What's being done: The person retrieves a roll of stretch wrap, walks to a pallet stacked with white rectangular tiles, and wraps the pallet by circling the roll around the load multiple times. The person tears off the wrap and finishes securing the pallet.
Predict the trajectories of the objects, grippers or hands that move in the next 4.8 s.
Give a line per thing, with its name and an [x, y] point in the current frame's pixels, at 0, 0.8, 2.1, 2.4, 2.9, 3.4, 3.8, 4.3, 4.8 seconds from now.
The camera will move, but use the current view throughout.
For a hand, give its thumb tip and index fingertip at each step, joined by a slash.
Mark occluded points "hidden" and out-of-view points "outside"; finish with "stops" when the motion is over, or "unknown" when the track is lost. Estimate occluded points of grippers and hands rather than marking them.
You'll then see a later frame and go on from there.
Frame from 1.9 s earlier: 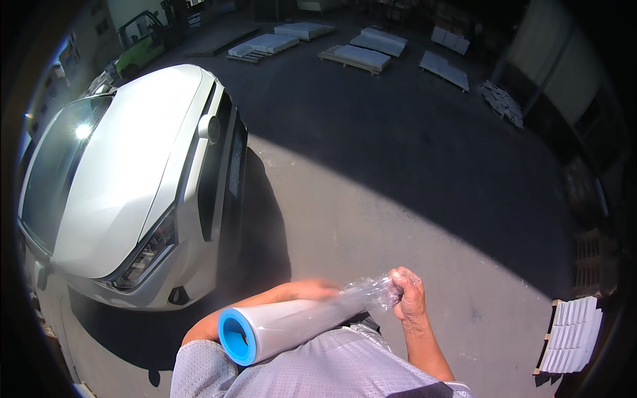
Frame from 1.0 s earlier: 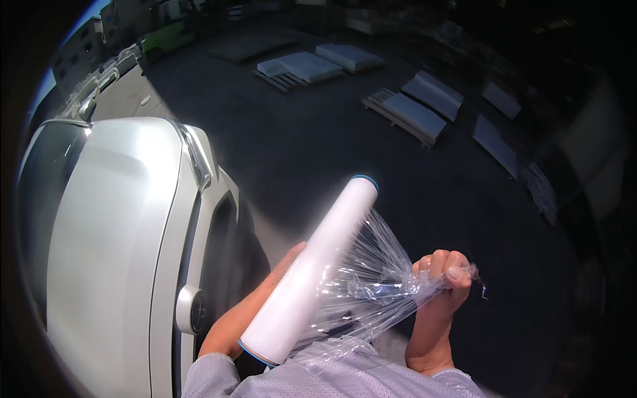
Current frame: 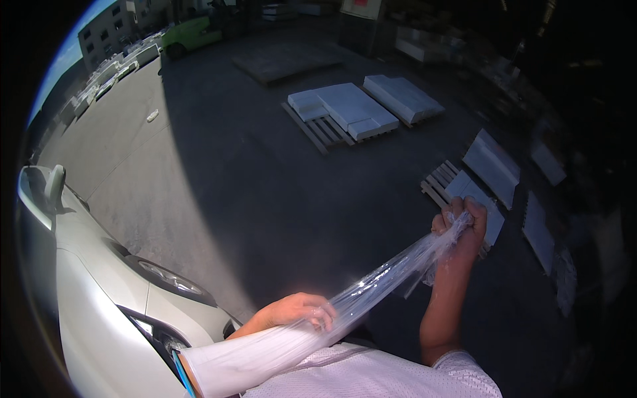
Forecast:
roll of clear stretch wrap with blue core: [257, 356] [220, 99] [217, 34] [213, 30] [201, 27] [202, 21] [206, 20] [211, 22] [230, 13]
left hand: [325, 311]/[334, 317] [253, 79]/[260, 86] [229, 37]/[231, 41] [228, 34]/[229, 37] [202, 39]/[204, 39] [212, 29]/[211, 30] [214, 27]/[213, 29] [227, 13]/[229, 14] [246, 5]/[248, 7]
right hand: [468, 200]/[470, 220] [246, 59]/[249, 64] [229, 20]/[227, 22] [222, 17]/[221, 19] [219, 8]/[217, 10] [227, 3]/[225, 5] [232, 5]/[229, 7] [250, 5]/[248, 6] [260, 2]/[259, 3]

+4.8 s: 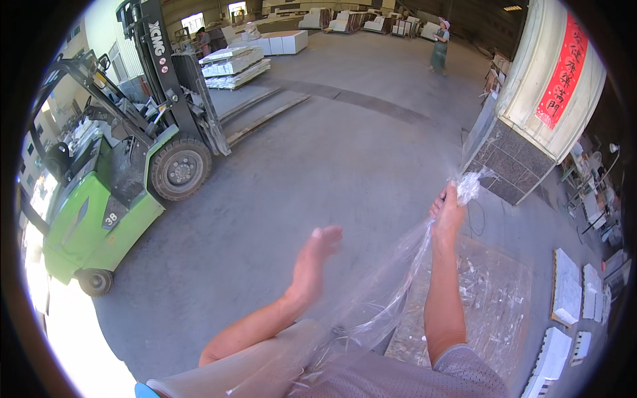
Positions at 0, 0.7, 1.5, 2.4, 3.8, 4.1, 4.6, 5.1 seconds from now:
roll of clear stretch wrap with blue core: [249, 370] [268, 105] [296, 54] [308, 41] [288, 26] [285, 24] [272, 24] [265, 24]
left hand: [325, 234]/[339, 230] [349, 114]/[352, 120] [333, 52]/[332, 56] [319, 33]/[321, 34] [297, 25]/[298, 26] [286, 24]/[288, 25] [273, 23]/[274, 25] [260, 26]/[261, 27]
right hand: [452, 182]/[446, 197] [373, 63]/[368, 69] [354, 40]/[353, 41] [337, 39]/[335, 41] [298, 25]/[297, 26] [289, 24]/[288, 25] [275, 24]/[274, 25] [261, 26]/[261, 27]

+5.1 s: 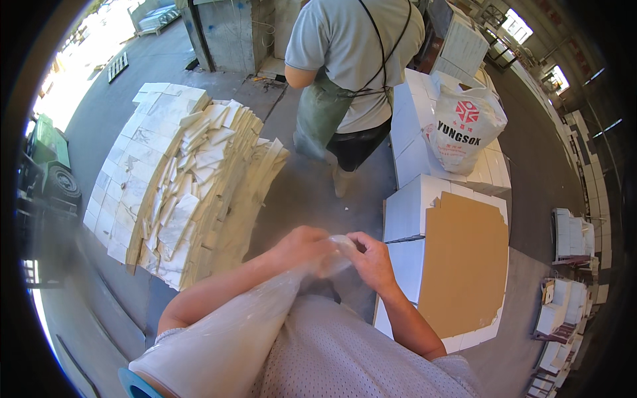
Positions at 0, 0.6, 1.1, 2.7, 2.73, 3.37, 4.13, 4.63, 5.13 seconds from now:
roll of clear stretch wrap with blue core: [217, 353] [256, 148] [323, 84] [325, 33] [326, 32] [320, 0] outside [346, 16] [336, 88]
left hand: [331, 248]/[330, 256] [341, 81]/[346, 92] [346, 48]/[349, 59] [319, 35]/[326, 36] [320, 33]/[327, 35] [296, 7]/[312, 12] [292, 38]/[297, 45] [327, 40]/[328, 39] [341, 91]/[334, 89]
right hand: [343, 245]/[345, 241] [352, 105]/[351, 114] [350, 56]/[344, 69] [342, 1]/[341, 7] outside/[342, 5] outside outside outside [337, 55]/[340, 60]

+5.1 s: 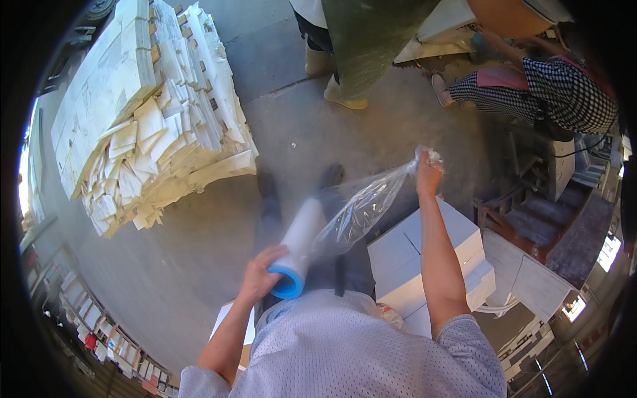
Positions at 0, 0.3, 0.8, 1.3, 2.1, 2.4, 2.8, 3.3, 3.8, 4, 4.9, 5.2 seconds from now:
roll of clear stretch wrap with blue core: [298, 247] [284, 225] [274, 201] [269, 200] [273, 223] [273, 216] [268, 226] [255, 234] [224, 232] [218, 229] [197, 229] [194, 235]
left hand: [282, 272]/[285, 253] [275, 244]/[276, 229] [269, 217]/[273, 202] [262, 212]/[266, 197] [265, 242]/[268, 223] [262, 244]/[267, 226] [252, 241]/[255, 226] [240, 242]/[242, 229] [226, 245]/[217, 242] [219, 244]/[211, 241] [177, 248]/[181, 245] [179, 255]/[179, 251]
right hand: [424, 150]/[421, 155] [325, 126]/[327, 129] [260, 124]/[259, 127] [249, 125]/[249, 129] [254, 138]/[253, 136] [272, 155]/[272, 155] [290, 219]/[293, 221] [260, 229]/[253, 230] [226, 237]/[222, 231] [220, 236]/[216, 233] [233, 219]/[231, 220] [218, 225]/[213, 220]

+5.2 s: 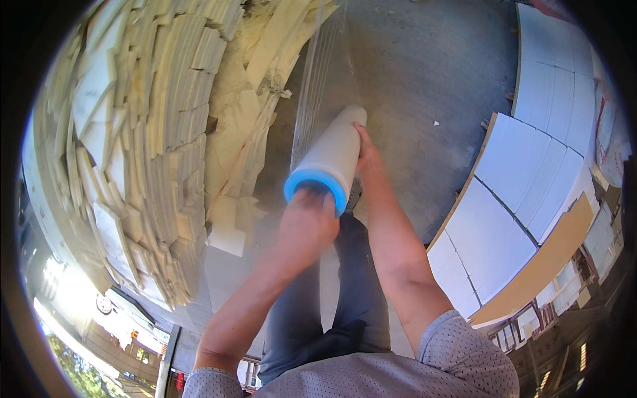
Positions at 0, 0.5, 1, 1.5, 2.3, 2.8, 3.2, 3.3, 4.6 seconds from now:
roll of clear stretch wrap with blue core: [330, 159] [342, 197] [326, 223] [297, 247] [278, 275] [252, 276] [219, 270] [218, 272] [168, 263]
left hand: [330, 212]/[325, 203] [341, 255]/[338, 253] [321, 278]/[315, 266] [290, 295]/[283, 286] [278, 313]/[270, 307] [238, 311]/[235, 308] [203, 297]/[197, 295] [198, 296]/[194, 294] [150, 281]/[150, 276]
right hand: [355, 121]/[340, 128] [362, 154]/[345, 161] [345, 194]/[334, 196] [318, 232]/[308, 230] [291, 253]/[284, 247] [261, 260]/[261, 256] [228, 268]/[225, 264] [225, 266]/[223, 261] [181, 261]/[177, 251]

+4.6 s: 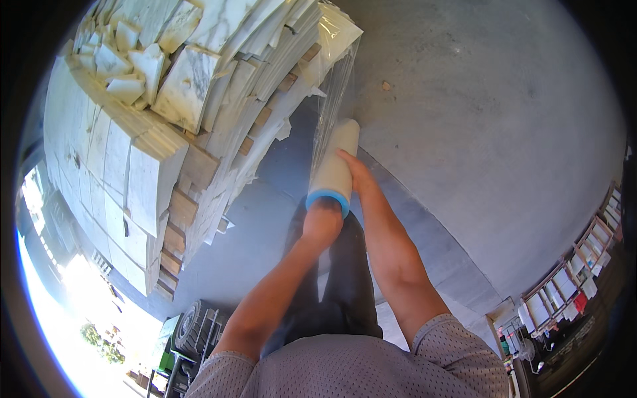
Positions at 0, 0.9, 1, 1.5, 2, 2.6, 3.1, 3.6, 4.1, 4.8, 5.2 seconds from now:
roll of clear stretch wrap with blue core: [334, 167] [312, 217] [305, 220] [273, 232] [265, 253] [238, 260] [214, 258] [198, 252] [179, 242] [158, 237] [149, 232]
left hand: [337, 220]/[330, 211] [312, 248]/[305, 246] [304, 257]/[298, 252] [270, 269]/[259, 270] [259, 283]/[253, 282] [228, 285]/[223, 281] [199, 282]/[194, 279] [177, 272]/[176, 268] [160, 260]/[156, 254] [142, 253]/[142, 249] [137, 248]/[134, 242]
right hand: [346, 147]/[336, 156] [332, 210]/[319, 207] [327, 211]/[318, 209] [292, 232]/[284, 227] [280, 246]/[273, 241] [253, 256]/[247, 248] [218, 251]/[222, 244] [205, 246]/[211, 243] [186, 247]/[183, 237] [173, 240]/[173, 235] [158, 237]/[157, 224]

